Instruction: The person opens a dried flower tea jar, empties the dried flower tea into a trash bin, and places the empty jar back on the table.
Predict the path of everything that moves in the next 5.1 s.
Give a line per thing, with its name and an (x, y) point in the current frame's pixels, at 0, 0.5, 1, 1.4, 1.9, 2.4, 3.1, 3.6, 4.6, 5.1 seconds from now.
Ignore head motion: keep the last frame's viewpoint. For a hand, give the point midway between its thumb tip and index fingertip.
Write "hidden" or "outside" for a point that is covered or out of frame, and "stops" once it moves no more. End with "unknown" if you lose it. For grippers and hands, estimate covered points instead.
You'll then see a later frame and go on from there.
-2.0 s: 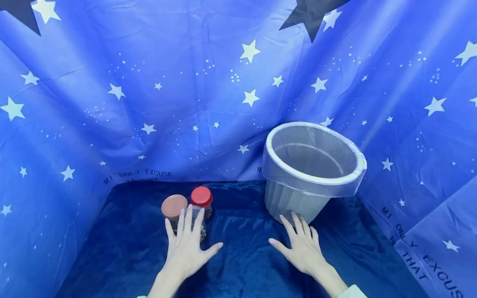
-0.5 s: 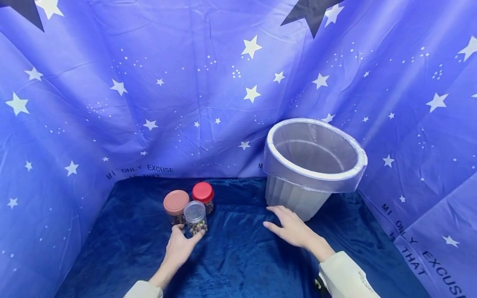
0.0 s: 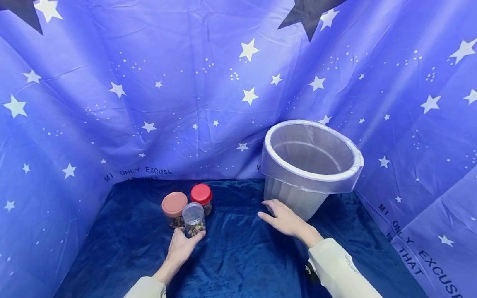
clear plastic jar of dried flower tea: (195, 222) (195, 223) (196, 221) (201, 221) (213, 221) (223, 222) (228, 221) (232, 223) (236, 227) (236, 227)
clear round jar lid: (193, 213) (193, 213) (196, 213) (201, 214) (217, 215) (231, 216) (239, 212) (244, 213) (248, 217) (248, 217)
left hand: (198, 232) (199, 231) (205, 227) (209, 230) (215, 229) (223, 227) (230, 226) (235, 227) (239, 228) (239, 228)
right hand: (267, 209) (262, 206) (258, 207) (256, 206) (252, 207) (250, 209) (250, 203) (246, 206) (250, 212) (250, 212)

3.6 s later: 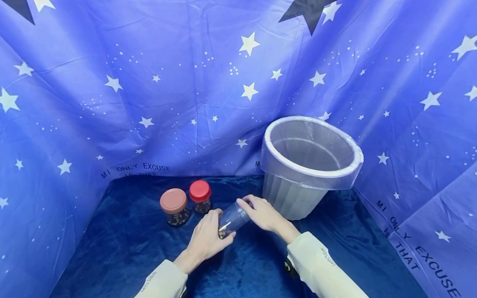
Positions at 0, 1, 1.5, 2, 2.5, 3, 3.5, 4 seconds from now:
clear plastic jar of dried flower tea: (231, 219) (235, 224) (236, 224) (236, 224) (236, 224) (236, 225) (235, 229) (232, 233)
left hand: (234, 223) (238, 225) (239, 224) (241, 225) (241, 225) (243, 226) (245, 234) (245, 239)
right hand: (245, 203) (249, 209) (249, 209) (251, 208) (250, 208) (250, 209) (248, 212) (246, 215)

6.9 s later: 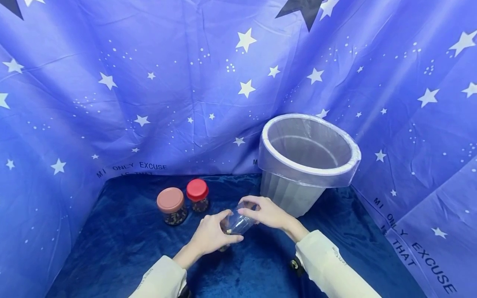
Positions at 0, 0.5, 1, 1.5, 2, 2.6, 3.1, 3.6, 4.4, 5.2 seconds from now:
right hand: (244, 210) (243, 214) (244, 205) (249, 202) (248, 207) (246, 206) (244, 209) (244, 215) (254, 207) (249, 209)

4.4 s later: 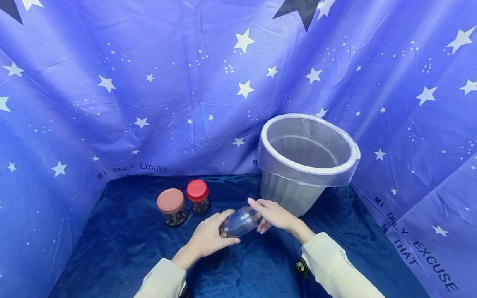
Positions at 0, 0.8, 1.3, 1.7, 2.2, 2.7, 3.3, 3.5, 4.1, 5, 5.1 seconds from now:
clear round jar lid: (253, 215) (251, 215) (251, 213) (252, 214) (256, 211) (263, 206) (273, 210) (274, 211) (278, 218) (276, 228) (276, 229)
right hand: (254, 207) (249, 209) (249, 210) (249, 209) (254, 206) (262, 202) (272, 205) (274, 206) (278, 214) (279, 227) (279, 229)

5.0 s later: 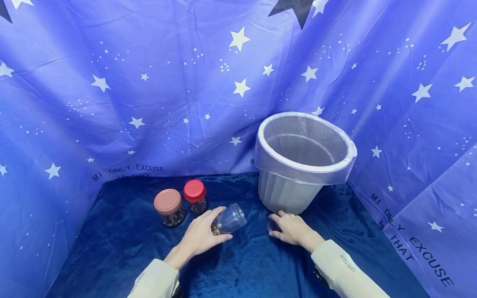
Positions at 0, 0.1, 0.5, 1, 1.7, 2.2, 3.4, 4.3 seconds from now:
clear plastic jar of dried flower tea: (228, 220) (228, 220) (229, 221) (229, 220) (228, 216) (228, 212) (225, 207) (220, 200)
left hand: (235, 223) (235, 223) (235, 224) (236, 223) (235, 218) (236, 215) (231, 209) (227, 202)
right hand: (277, 226) (276, 228) (276, 230) (275, 231) (277, 232) (277, 234) (275, 225) (260, 208)

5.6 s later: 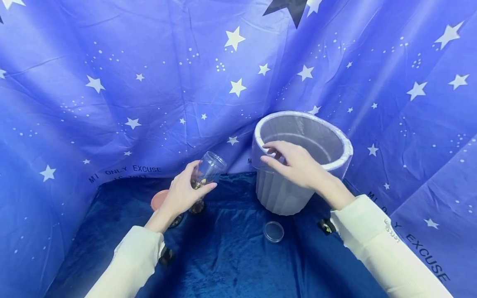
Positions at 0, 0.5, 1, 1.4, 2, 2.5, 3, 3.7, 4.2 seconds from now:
clear plastic jar of dried flower tea: (208, 171) (209, 160) (210, 151) (216, 141) (225, 129) (234, 124) (248, 123) (261, 125) (265, 130)
left hand: (214, 172) (214, 161) (217, 151) (221, 141) (231, 128) (241, 124) (250, 125) (261, 124) (263, 127)
right hand: (270, 153) (307, 137) (346, 131) (354, 142) (353, 153) stops

